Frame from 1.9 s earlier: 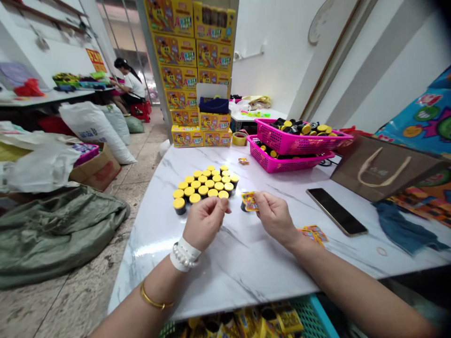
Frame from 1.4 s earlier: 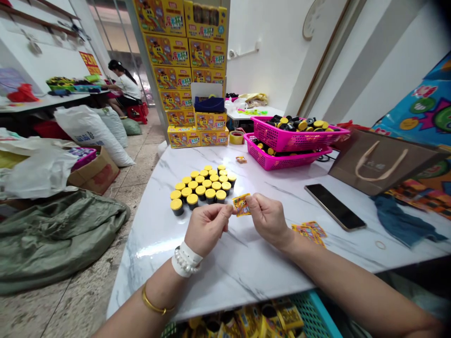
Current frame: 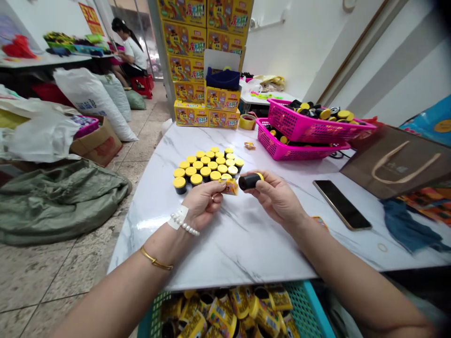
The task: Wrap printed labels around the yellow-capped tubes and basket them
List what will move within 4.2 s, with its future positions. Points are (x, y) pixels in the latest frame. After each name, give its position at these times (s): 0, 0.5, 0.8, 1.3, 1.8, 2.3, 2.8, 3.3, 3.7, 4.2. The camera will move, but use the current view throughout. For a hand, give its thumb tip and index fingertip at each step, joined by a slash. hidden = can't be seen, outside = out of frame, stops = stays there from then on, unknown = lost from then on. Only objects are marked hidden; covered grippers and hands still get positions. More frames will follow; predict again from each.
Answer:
yellow printed label sleeve: (230, 187) (230, 186) (232, 186) (233, 188) (236, 190) (236, 192) (235, 196) (232, 194) (237, 194) (237, 191)
black tube with yellow cap: (250, 181) (242, 187) (243, 187) (244, 193) (250, 193) (248, 194) (246, 196) (238, 196) (244, 195) (247, 191)
left hand: (228, 186)/(226, 184) (228, 184)/(227, 184) (229, 185)/(231, 184) (231, 184)/(231, 187) (234, 185)/(232, 189) (236, 186)/(231, 191) (245, 196)/(240, 193) (246, 193)/(242, 192) (242, 189)/(234, 195) (243, 192)/(239, 192)
right hand: (257, 181)/(250, 174) (244, 188)/(247, 180) (244, 188)/(250, 181) (242, 199)/(247, 187) (245, 200)/(254, 189) (243, 203)/(251, 190) (245, 204)/(244, 187) (240, 206)/(243, 191) (244, 203)/(243, 188) (246, 200)/(246, 188)

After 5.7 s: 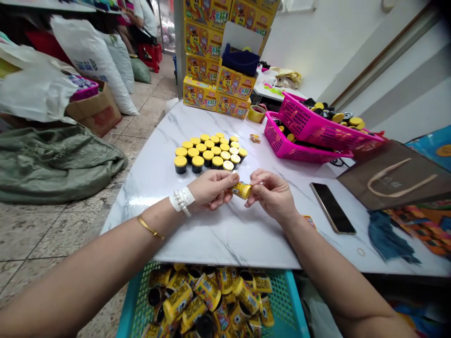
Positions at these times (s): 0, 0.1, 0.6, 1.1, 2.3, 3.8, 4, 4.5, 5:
yellow printed label sleeve: (241, 191) (238, 195) (238, 199) (238, 204) hidden hidden hidden hidden hidden
black tube with yellow cap: (243, 192) (241, 196) (240, 201) (241, 205) hidden hidden hidden hidden hidden
yellow printed label sleeve: hidden hidden hidden hidden (298, 219) (240, 180) (239, 181) (243, 180) (232, 178)
left hand: (247, 176)/(240, 190) (245, 174)/(238, 194) (250, 182)/(243, 194) (249, 187)/(242, 210) (248, 194)/(238, 199) (235, 165)/(227, 173) (239, 174)/(230, 177) (241, 176)/(237, 184) (236, 171)/(229, 178)
right hand: (250, 192)/(249, 186) (244, 202)/(243, 190) (248, 205)/(246, 197) (245, 208)/(243, 202) (304, 211)/(304, 214) (239, 178)/(243, 185) (242, 174)/(244, 187) (249, 173)/(244, 185) (252, 161)/(246, 168)

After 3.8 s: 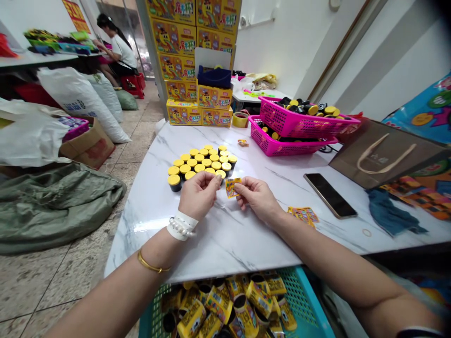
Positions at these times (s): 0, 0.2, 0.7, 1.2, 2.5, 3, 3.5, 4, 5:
yellow printed label sleeve: (233, 187) (233, 188) (236, 186) (225, 186) (220, 181) (219, 180) (224, 182) (224, 184) (232, 187)
black tube with yellow cap: (233, 161) (233, 161) (233, 161) (233, 161) (243, 164) (235, 179) (236, 182) (239, 186) (235, 187)
left hand: (225, 174)/(219, 182) (230, 182)/(223, 186) (232, 183)/(231, 191) (227, 179)/(222, 187) (218, 178)/(221, 177) (219, 176)/(220, 176) (224, 177)/(224, 181) (234, 193)/(230, 177) (233, 184)/(228, 188)
right hand: (231, 185)/(238, 191) (234, 181)/(238, 192) (239, 178)/(238, 191) (240, 167)/(237, 174) (244, 171)/(245, 162) (236, 184)/(238, 176) (235, 189)/(243, 180) (239, 196)/(245, 182) (234, 198)/(236, 175)

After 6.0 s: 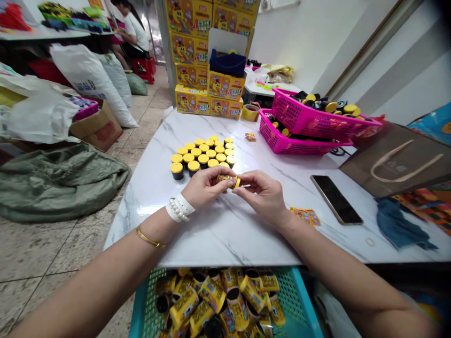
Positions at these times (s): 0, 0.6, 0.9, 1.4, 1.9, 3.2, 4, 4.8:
yellow printed label sleeve: (227, 181) (228, 182) (230, 191) (232, 197) (239, 293) hidden hidden hidden
black tube with yellow cap: (232, 182) (232, 184) (233, 192) (233, 198) (239, 293) hidden hidden hidden
left hand: (237, 184)/(237, 178) (240, 183)/(235, 183) (236, 173)/(233, 186) (242, 182)/(237, 197) (248, 190)/(240, 199) (239, 179)/(232, 184) (235, 179)/(234, 182) (232, 178)/(228, 180)
right hand: (236, 190)/(238, 181) (238, 180)/(239, 187) (239, 196)/(235, 181) (234, 203)/(235, 200) (269, 263)/(259, 246) (233, 176)/(240, 189) (243, 173)/(244, 191) (246, 173)/(248, 191)

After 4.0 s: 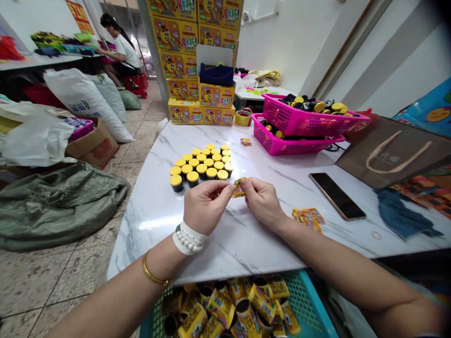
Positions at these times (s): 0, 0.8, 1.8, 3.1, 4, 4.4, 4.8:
yellow printed label sleeve: (238, 188) (239, 185) (223, 183) (223, 177) (230, 186) (228, 187) (232, 194)
black tube with yellow cap: (223, 176) (223, 176) (232, 171) (240, 175) (240, 184) (234, 187) (235, 195)
left hand: (234, 186)/(234, 189) (231, 185)/(228, 187) (222, 175)/(219, 180) (216, 175)/(216, 178) (237, 190)/(233, 178) (234, 184)/(233, 187) (239, 202)/(240, 186)
right hand: (241, 179)/(245, 197) (244, 179)/(248, 196) (228, 177)/(232, 167) (244, 172)/(247, 173) (239, 196)/(243, 180) (236, 197)/(235, 183) (239, 188)/(236, 193)

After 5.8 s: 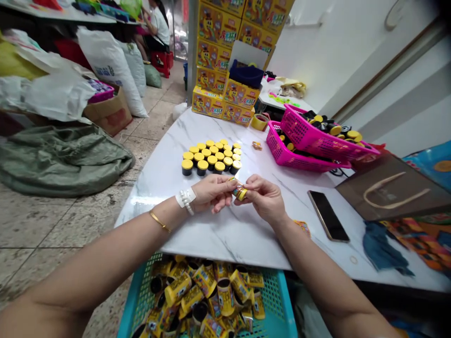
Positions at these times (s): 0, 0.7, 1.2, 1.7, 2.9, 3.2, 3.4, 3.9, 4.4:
yellow printed label sleeve: (239, 192) (238, 192) (228, 302) hidden hidden hidden hidden hidden hidden
black tube with yellow cap: (241, 193) (239, 195) (230, 305) hidden hidden hidden hidden hidden hidden
yellow printed label sleeve: hidden hidden hidden (293, 228) (218, 253) (204, 263) (190, 253) (171, 254) (188, 233)
black tube with yellow cap: (219, 168) (219, 168) (219, 168) (219, 168) (219, 168) (219, 168) (219, 168) (220, 169) (219, 219)
left hand: (244, 183)/(239, 194) (247, 183)/(241, 199) (230, 276)/(228, 297) (222, 281)/(221, 271) (207, 288)/(214, 277) (208, 272)/(211, 271) (192, 259)/(194, 259) (169, 258)/(168, 254) (187, 236)/(183, 237)
right hand: (246, 195)/(246, 188) (245, 201)/(246, 196) (237, 329)/(226, 332) (300, 229)/(296, 227) (226, 243)/(229, 263) (215, 264)/(215, 278) (201, 249)/(204, 256) (214, 173)/(220, 164) (223, 225)/(220, 211)

